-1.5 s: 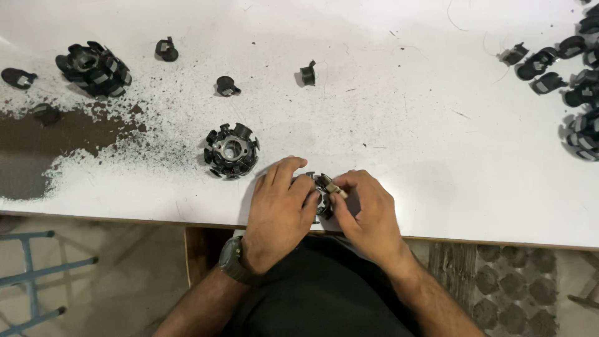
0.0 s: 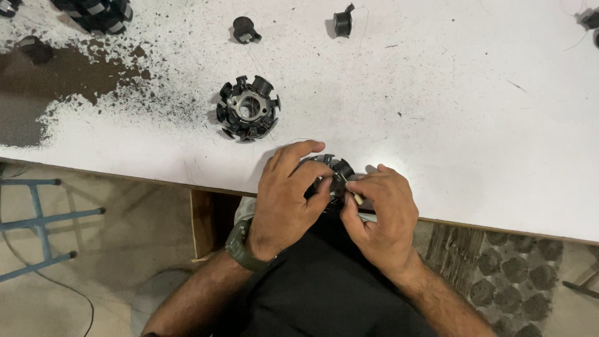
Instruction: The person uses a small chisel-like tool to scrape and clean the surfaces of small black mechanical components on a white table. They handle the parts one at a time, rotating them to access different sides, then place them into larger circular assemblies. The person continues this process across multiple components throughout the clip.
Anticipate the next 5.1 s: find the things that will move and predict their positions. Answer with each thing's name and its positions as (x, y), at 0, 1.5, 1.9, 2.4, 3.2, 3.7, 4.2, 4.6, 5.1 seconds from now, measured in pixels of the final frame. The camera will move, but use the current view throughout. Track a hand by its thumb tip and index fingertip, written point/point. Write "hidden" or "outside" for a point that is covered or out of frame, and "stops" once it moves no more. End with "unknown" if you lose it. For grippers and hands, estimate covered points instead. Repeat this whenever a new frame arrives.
small scraper blade with taped handle: (356, 197) (355, 191) (354, 178) (356, 180) (354, 183) (350, 193) (351, 194) (344, 182) (449, 151)
black stator with metal hub: (328, 183) (329, 181) (326, 181) (329, 184) (327, 184) (331, 187) (334, 186) (337, 184) (484, 92)
left hand: (327, 184)/(327, 174) (327, 179)/(322, 176) (328, 185)/(320, 167) (322, 177)/(323, 160) (315, 177)/(317, 171) (321, 178)/(320, 168) (316, 183)/(315, 175) (321, 187)/(319, 178) (284, 122)/(235, 45)
right hand: (348, 193)/(352, 185) (349, 192)/(353, 184) (350, 181)/(356, 173) (350, 182)/(358, 175) (346, 183)/(354, 175) (343, 196)/(351, 187) (344, 195)/(350, 187) (340, 192)/(343, 185) (448, 152)/(465, 151)

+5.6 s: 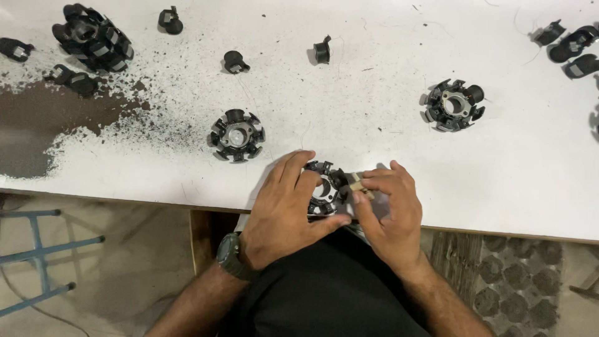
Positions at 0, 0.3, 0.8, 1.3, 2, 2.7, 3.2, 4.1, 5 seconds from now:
small scraper blade with taped handle: (358, 185) (353, 194) (352, 193) (348, 200) (347, 199) (358, 196) (351, 190) (344, 198) (341, 197)
left hand: (342, 218)/(317, 178) (313, 194)/(306, 191) (328, 192)/(327, 174) (320, 190)/(318, 182) (324, 191)/(319, 188) (312, 188)/(301, 178) (317, 183)/(316, 171) (313, 183)/(314, 172) (310, 188)/(308, 185)
right hand: (358, 193)/(366, 184) (344, 196)/(348, 186) (345, 195)/(350, 183) (341, 200)/(344, 190) (342, 201)/(347, 192) (349, 196)/(354, 188) (344, 192)/(347, 183) (336, 200)/(337, 190) (334, 196)/(337, 188)

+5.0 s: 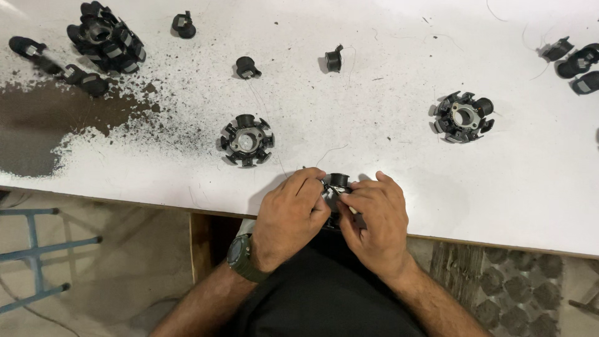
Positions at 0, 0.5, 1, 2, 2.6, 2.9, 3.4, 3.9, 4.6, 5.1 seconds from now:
small scraper blade with taped handle: (348, 205) (372, 199) (458, 152) (362, 214) (362, 210) (365, 211) (365, 212) (366, 214) (364, 196) (368, 198)
black stator with metal hub: (334, 199) (354, 194) (441, 153) stops
black stator with metal hub: (247, 140) (247, 140) (312, 181) (336, 197) (338, 197) (338, 199) (340, 199) (340, 198) (334, 198) (334, 199)
left hand: (317, 196)/(315, 192) (309, 183)/(303, 175) (331, 209)/(320, 134) (336, 201)/(337, 191) (345, 201)/(343, 192) (339, 202)/(334, 199) (341, 201)/(336, 197) (341, 199)/(337, 194) (335, 196)/(328, 182) (324, 191)/(325, 183)
right hand: (341, 204)/(344, 196) (361, 196)/(367, 189) (452, 153)/(461, 151) (352, 211)/(359, 200) (355, 207)/(361, 196) (355, 210)/(363, 200) (357, 210)/(363, 201) (357, 210)/(360, 200) (360, 199)/(366, 191) (358, 201)/(364, 192)

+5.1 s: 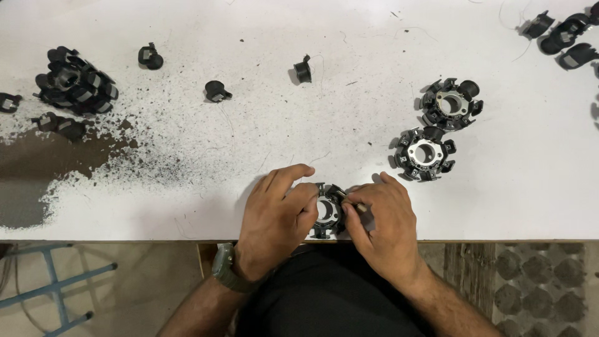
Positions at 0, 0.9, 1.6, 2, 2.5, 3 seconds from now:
small scraper blade with taped handle: (357, 204) (352, 214) (348, 217) (351, 223) (344, 226) (336, 216)
left hand: (311, 202)/(311, 194) (311, 199)/(307, 193) (308, 218)/(306, 212) (314, 211)/(313, 202) (309, 217)/(308, 208) (312, 219)/(308, 212)
right hand: (347, 207)/(351, 198) (340, 215)/(347, 205) (337, 219)/(343, 209) (338, 223)/(345, 214) (334, 229)/(338, 218) (331, 225)/(335, 216)

